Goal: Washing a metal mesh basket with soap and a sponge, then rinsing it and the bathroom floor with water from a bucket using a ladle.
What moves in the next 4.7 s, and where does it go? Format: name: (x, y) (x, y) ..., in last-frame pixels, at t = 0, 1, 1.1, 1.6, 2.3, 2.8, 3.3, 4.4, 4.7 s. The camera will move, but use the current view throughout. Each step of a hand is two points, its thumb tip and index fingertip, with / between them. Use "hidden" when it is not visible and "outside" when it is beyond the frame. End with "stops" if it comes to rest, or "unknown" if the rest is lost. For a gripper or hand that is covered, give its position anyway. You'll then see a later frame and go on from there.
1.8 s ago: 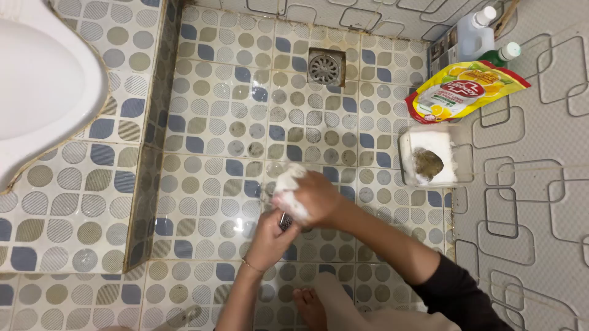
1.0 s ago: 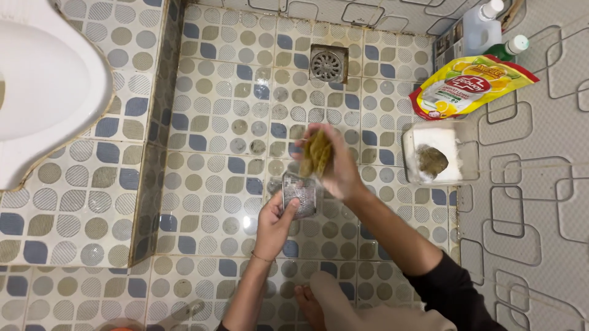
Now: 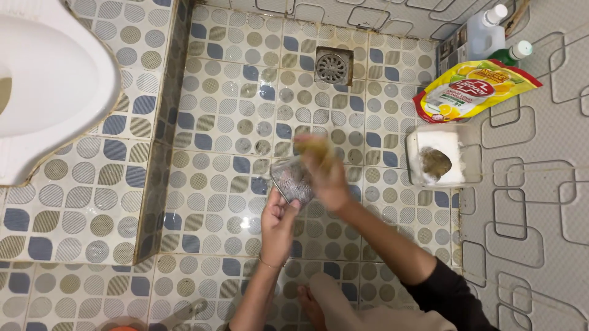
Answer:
metal mesh basket: (294, 180) (294, 171) (308, 167) (297, 193) (298, 219) (291, 219) (294, 231) (285, 214) (286, 220)
yellow scouring sponge: (313, 149) hidden hidden hidden hidden (287, 203) (294, 222) (299, 195) (301, 209)
left hand: (298, 204)/(290, 178) (294, 194)/(295, 191) (293, 196)/(304, 199) (316, 214)/(290, 175) (289, 199)/(280, 199) (266, 196)/(270, 211) (281, 201)/(281, 213) (271, 192)/(268, 207) (285, 198)/(276, 210)
right hand: (307, 154)/(298, 146) (306, 189)/(302, 194) (316, 173)/(306, 176) (310, 164)/(297, 167) (285, 189)/(288, 200) (282, 200)/(275, 194) (283, 212)/(305, 219) (296, 192)/(292, 185) (288, 202)/(294, 198)

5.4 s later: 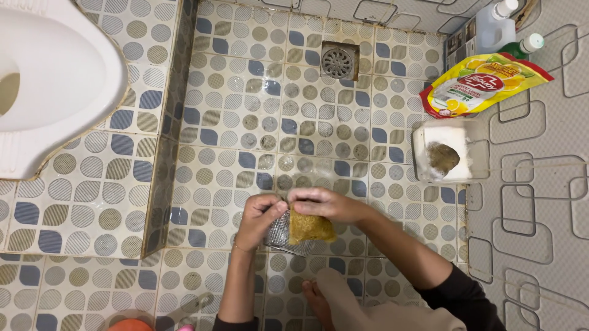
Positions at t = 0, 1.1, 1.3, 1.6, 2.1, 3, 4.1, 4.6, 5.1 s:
metal mesh basket: (284, 232) (282, 225) (283, 221) (286, 221) (291, 229) (300, 198) (293, 175) (292, 182) (291, 192)
yellow scouring sponge: (309, 226) (290, 199) (294, 192) (299, 189) (293, 190) (326, 176) (460, 145) stops
dark olive scouring sponge: (443, 158) (443, 158) (443, 158) (443, 158) (443, 158) (443, 158) hidden (447, 146) (302, 179)
left hand: (284, 206)/(280, 216) (273, 186)/(279, 199) (273, 184)/(265, 204) (274, 191)/(265, 209) (288, 205)/(279, 213) (285, 186)/(290, 192) (295, 193)/(295, 172) (289, 193)/(288, 170) (300, 207)/(300, 195)
right hand: (296, 210)/(293, 214) (294, 210)/(285, 199) (303, 199)/(298, 197) (307, 175)/(294, 175) (288, 203)/(286, 200) (312, 183)/(313, 180) (430, 152)/(433, 153) (453, 132)/(442, 140) (282, 180)/(283, 169)

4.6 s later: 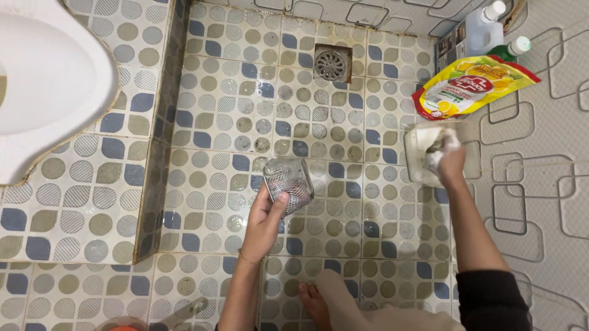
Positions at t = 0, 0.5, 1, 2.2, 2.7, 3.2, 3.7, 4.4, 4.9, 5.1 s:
metal mesh basket: (288, 184) (287, 194) (318, 200) (283, 226) (274, 214) (287, 207) (288, 211) (298, 221) (290, 214) (294, 212)
dark olive scouring sponge: (440, 147) (299, 181) (319, 169) hidden hidden hidden (313, 197) (307, 202) (308, 197) (311, 189)
left hand: (286, 196)/(284, 172) (296, 209)/(296, 197) (320, 214)/(323, 208) (268, 191)/(268, 204) (260, 182)/(283, 192) (266, 182)/(285, 183) (261, 184)/(278, 185) (292, 197)/(296, 208) (283, 193)/(285, 211) (281, 194)/(276, 215)
right hand: (446, 133)/(435, 141) (278, 182)/(279, 171) (304, 170)/(304, 164) (273, 203)/(293, 215) (295, 219)/(283, 203) (312, 169)/(280, 191) (297, 193)/(295, 202) (295, 214)/(293, 205) (296, 208)/(297, 202) (296, 194)/(301, 184)

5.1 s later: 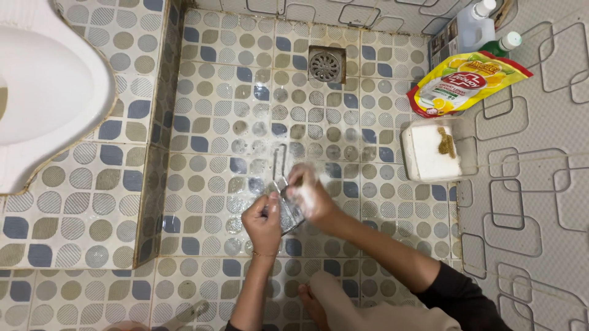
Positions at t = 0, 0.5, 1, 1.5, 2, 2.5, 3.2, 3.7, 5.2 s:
metal mesh basket: (288, 211) (275, 198) (273, 201) (274, 195) (293, 200) (298, 214) (285, 192) (284, 196) (102, 243)
dark olive scouring sponge: (303, 188) (299, 185) (298, 199) (317, 180) (306, 171) (306, 176) (311, 193) (318, 189) hidden
left hand: (275, 195)/(270, 215) (245, 188)/(257, 195) (248, 191)/(258, 192) (247, 188)/(257, 191) (298, 205)/(293, 218) (290, 208)/(293, 209) (280, 197)/(287, 196) (263, 204)/(275, 218) (77, 262)/(90, 240)
right hand: (290, 194)/(294, 184) (292, 190)/(296, 176) (297, 206)/(288, 204) (312, 178)/(311, 174) (290, 175)/(296, 178) (306, 158)/(298, 173) (293, 200)/(308, 190) (299, 195)/(311, 186) (265, 174)/(252, 179)

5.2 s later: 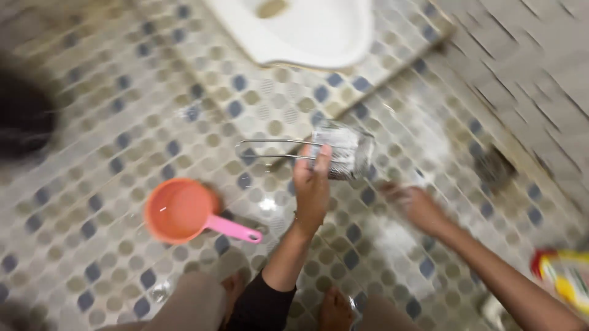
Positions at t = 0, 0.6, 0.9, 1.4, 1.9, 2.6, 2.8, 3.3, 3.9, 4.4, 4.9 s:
metal mesh basket: (341, 152) (32, 262) (195, 196) (335, 189) (353, 200) (343, 190) (346, 192) (349, 195) (340, 208) (339, 195) (164, 210)
orange ladle with pink handle: (181, 211) (204, 203) (256, 157) (347, 135) (372, 142) (381, 145) (380, 145) (377, 149) (370, 166) (392, 139) (268, 93)
left hand: (324, 148)/(334, 143) (9, 270)/(0, 266) (175, 194)/(179, 198) (348, 182)/(351, 187) (338, 179)/(345, 183) (331, 178)/(341, 178) (342, 189)/(343, 180) (355, 200)/(356, 192) (334, 187)/(340, 187) (331, 179)/(328, 183) (153, 209)/(154, 210)
right hand: (399, 199)/(385, 193) (216, 219)/(220, 229) (264, 181)/(269, 189) (352, 162)/(352, 169) (375, 169)/(375, 172) (380, 171)/(386, 165) (378, 173)/(385, 165) (373, 179)/(377, 172) (381, 180)/(383, 174) (375, 172)/(378, 171) (255, 140)/(266, 151)

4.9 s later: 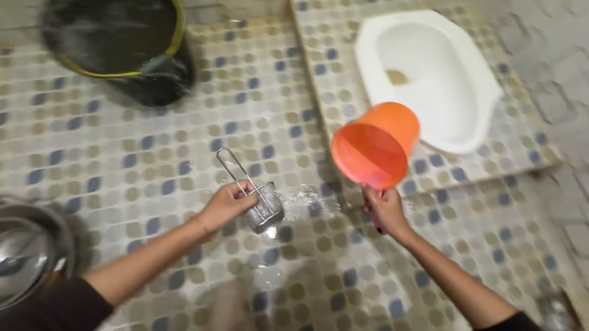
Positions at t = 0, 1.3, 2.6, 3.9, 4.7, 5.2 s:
metal mesh basket: (264, 206) (213, 174) (290, 241) (287, 249) (295, 241) (296, 223)
orange ladle with pink handle: (375, 146) (135, 38) (338, 229) (333, 213) (324, 203) (327, 159)
left hand: (257, 201)/(256, 202) (210, 178)/(205, 173) (286, 236)/(284, 244) (286, 240)/(291, 235) (297, 244)/(297, 228) (290, 212)/(299, 211)
right hand: (364, 184)/(366, 197) (159, 26)/(164, 35) (371, 272)/(377, 246) (369, 265)/(373, 234) (358, 252)/(371, 238) (330, 206)/(337, 202)

